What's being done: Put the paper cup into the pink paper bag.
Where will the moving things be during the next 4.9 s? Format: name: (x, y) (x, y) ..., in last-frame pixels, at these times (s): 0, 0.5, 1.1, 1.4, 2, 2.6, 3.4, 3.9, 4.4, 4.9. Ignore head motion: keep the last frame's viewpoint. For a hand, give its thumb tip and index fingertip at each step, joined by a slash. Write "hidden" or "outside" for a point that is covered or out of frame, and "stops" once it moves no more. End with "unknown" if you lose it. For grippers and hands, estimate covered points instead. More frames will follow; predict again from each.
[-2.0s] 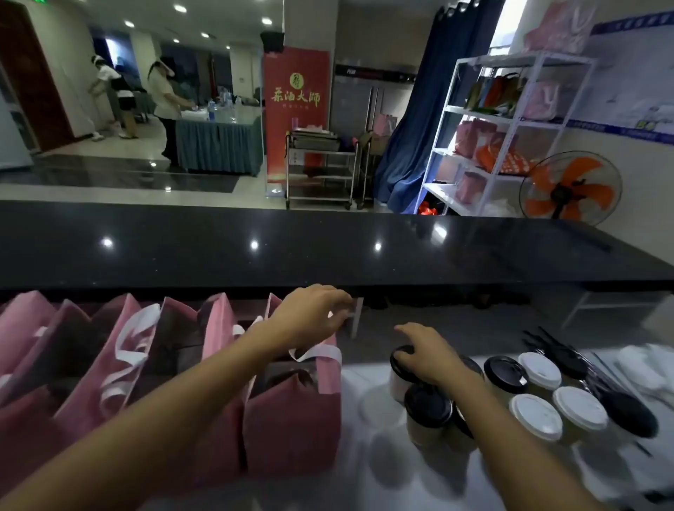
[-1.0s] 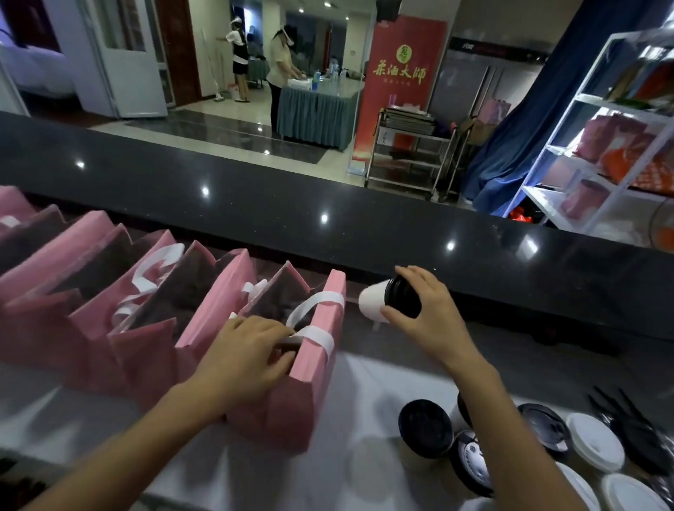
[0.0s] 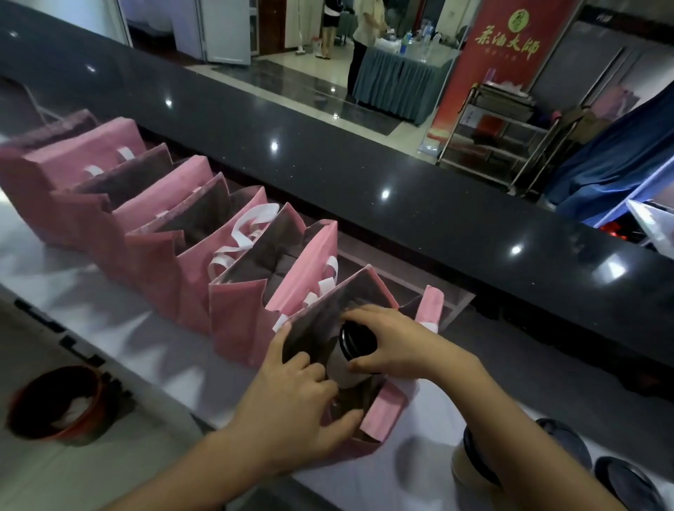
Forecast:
pink paper bag with white handles: (358, 369) (358, 367) (348, 364) (348, 364) (338, 360) (352, 363) (356, 364) (347, 366) (345, 379) (362, 380)
white paper cup with black lid: (351, 352) (333, 378) (324, 361) (329, 363) (321, 341) (341, 364) (338, 378) (329, 362) (357, 386) (406, 428)
brown paper cup with black lid: (471, 461) (471, 461) (471, 461) (471, 461) (471, 461) (471, 461) (471, 461) (471, 461) (471, 461) (485, 450)
left hand: (356, 404)/(319, 405) (355, 417)/(319, 414) (353, 403)/(325, 405) (336, 400)/(313, 408) (317, 388)/(301, 396) (326, 389)/(305, 396) (329, 392)/(308, 402) (329, 380)/(314, 390) (408, 363)/(415, 357) (496, 436)/(491, 414)
right hand: (348, 360)/(337, 314) (332, 409)/(316, 364) (326, 377)/(316, 332) (333, 387)/(321, 342) (320, 366)/(322, 328) (347, 390)/(341, 344) (338, 402)/(339, 358) (329, 359)/(344, 341) (480, 361)/(481, 344) (462, 457)/(478, 403)

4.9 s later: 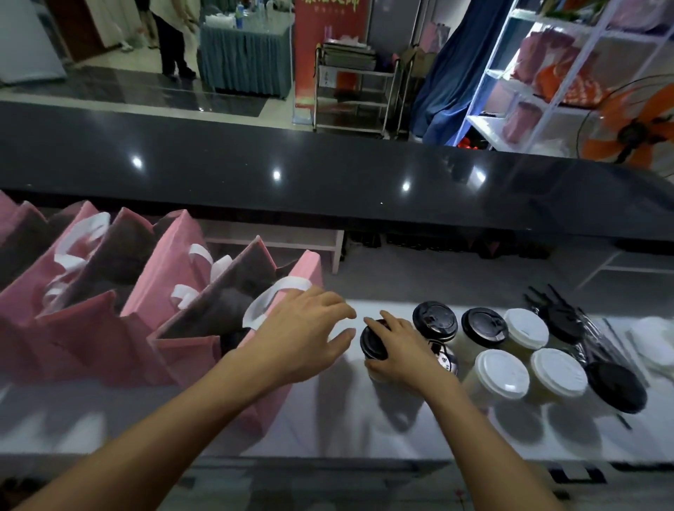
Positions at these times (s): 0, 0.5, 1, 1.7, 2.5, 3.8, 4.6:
pink paper bag with white handles: (234, 337) (270, 347) (240, 355) (232, 334) (245, 335) (253, 340) (271, 309)
brown paper cup with black lid: (378, 348) (356, 255) (236, 286) (226, 306) (268, 327) (268, 322) hidden
left hand: (354, 328)/(355, 315) (257, 310)/(268, 300) (276, 342)/(266, 342) (274, 356)/(251, 368) (276, 368)/(249, 376) (279, 397)/(271, 367) (297, 327)/(292, 291)
right hand: (365, 362)/(367, 315) (342, 272)/(351, 210) (241, 307)/(222, 255) (238, 323)/(209, 283) (283, 337)/(252, 300) (275, 329)/(239, 316) (305, 268)/(299, 255)

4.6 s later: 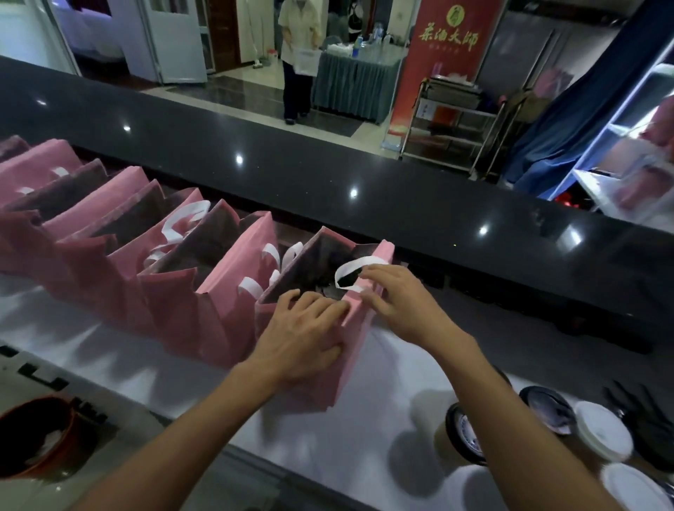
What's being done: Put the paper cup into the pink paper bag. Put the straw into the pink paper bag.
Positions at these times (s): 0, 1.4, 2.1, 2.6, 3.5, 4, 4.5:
pink paper bag with white handles: (321, 321) (457, 353) (457, 353) (457, 353) (457, 353) (350, 326) (308, 315)
plastic-wrapped black straws: hidden outside outside outside outside (386, 259) (327, 278)
left hand: (341, 348)/(345, 310) outside outside outside (663, 388)/(655, 373) (371, 297)/(378, 290) (308, 328)/(287, 331)
right hand: (363, 292)/(360, 277) outside outside outside outside (427, 265)/(426, 259) (352, 262)/(341, 261)

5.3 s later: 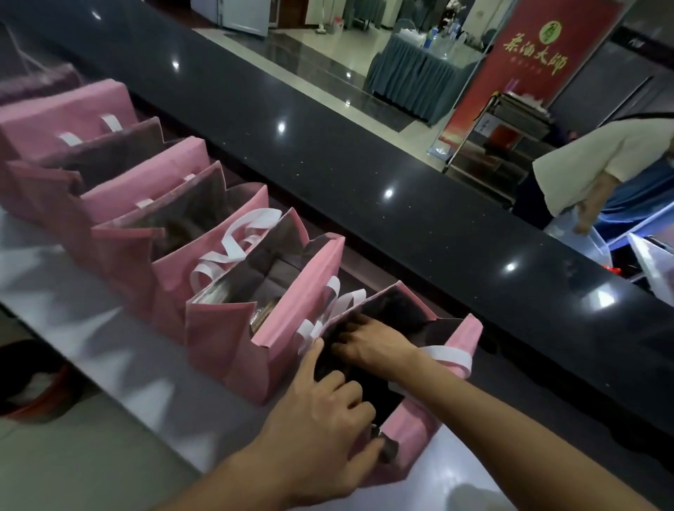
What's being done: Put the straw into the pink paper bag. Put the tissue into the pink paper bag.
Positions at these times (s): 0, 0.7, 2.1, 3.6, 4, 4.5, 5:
pink paper bag with white handles: (390, 390) (385, 406) hidden hidden hidden hidden hidden
left hand: (375, 435)/(352, 427) (460, 413)/(454, 396) outside outside outside outside outside
right hand: (351, 358)/(337, 350) (469, 370)/(459, 350) outside outside outside outside outside

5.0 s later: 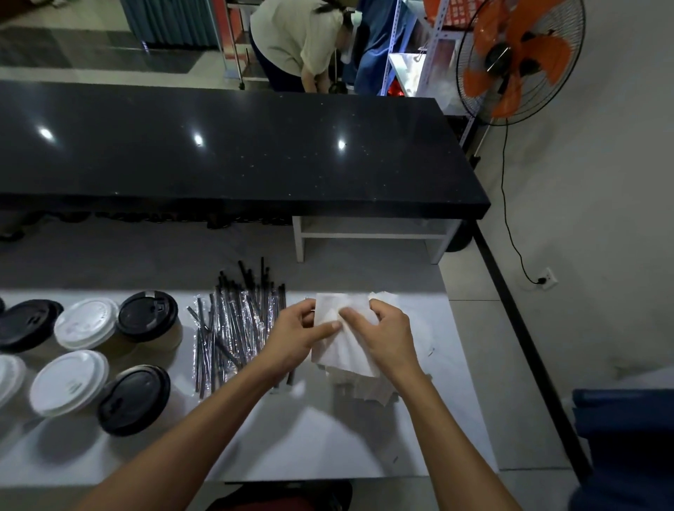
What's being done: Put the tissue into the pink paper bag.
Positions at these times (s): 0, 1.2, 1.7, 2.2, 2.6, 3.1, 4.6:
white tissues: (343, 333) (313, 321) (299, 318) (319, 309) (341, 312) (316, 345) outside
left hand: (337, 327)/(335, 308) (301, 309)/(305, 307) (290, 307)/(294, 303) (305, 297)/(312, 298) (329, 290)/(338, 293) (304, 311)/(324, 322) outside
right hand: (344, 306)/(372, 328) (380, 324)/(377, 321) (358, 345)/(348, 341) (396, 308)/(392, 305) (354, 299)/(347, 295) (324, 326)/(315, 324) outside

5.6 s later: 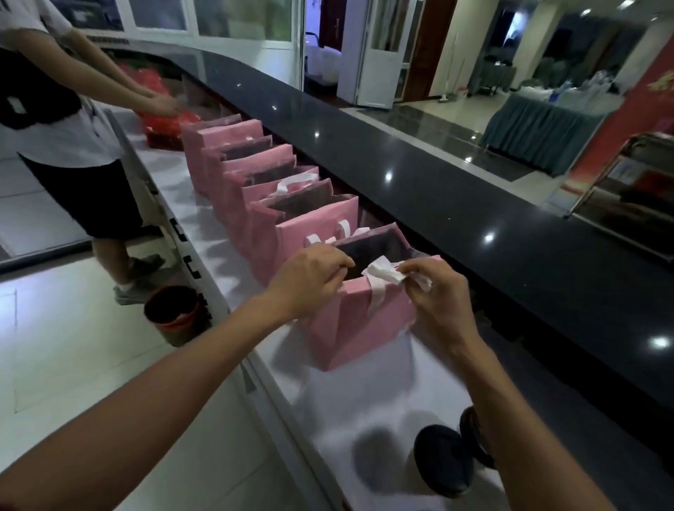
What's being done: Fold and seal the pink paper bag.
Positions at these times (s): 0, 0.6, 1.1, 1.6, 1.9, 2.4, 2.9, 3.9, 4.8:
pink paper bag with white handles: (360, 300) (327, 248) (327, 247) (320, 261) (335, 282) (365, 327) (368, 327) (354, 305) (370, 302)
white tissues: (392, 273) (346, 271) (345, 266) hidden hidden hidden hidden hidden hidden
left hand: (339, 269)/(345, 268) (334, 282)/(329, 270) (332, 279)/(331, 273) (313, 269)/(330, 264) (329, 285)/(325, 282) (384, 334)/(376, 333) (335, 265)/(361, 232) (354, 292)/(362, 289) (370, 285)/(386, 277)
right hand: (408, 283)/(400, 271) (357, 266)/(350, 264) (359, 262)/(353, 265) (344, 273)/(358, 293) (379, 285)/(387, 282) (394, 355)/(424, 323) (426, 361)/(452, 324) (411, 350)/(406, 359) (450, 329)/(453, 306)

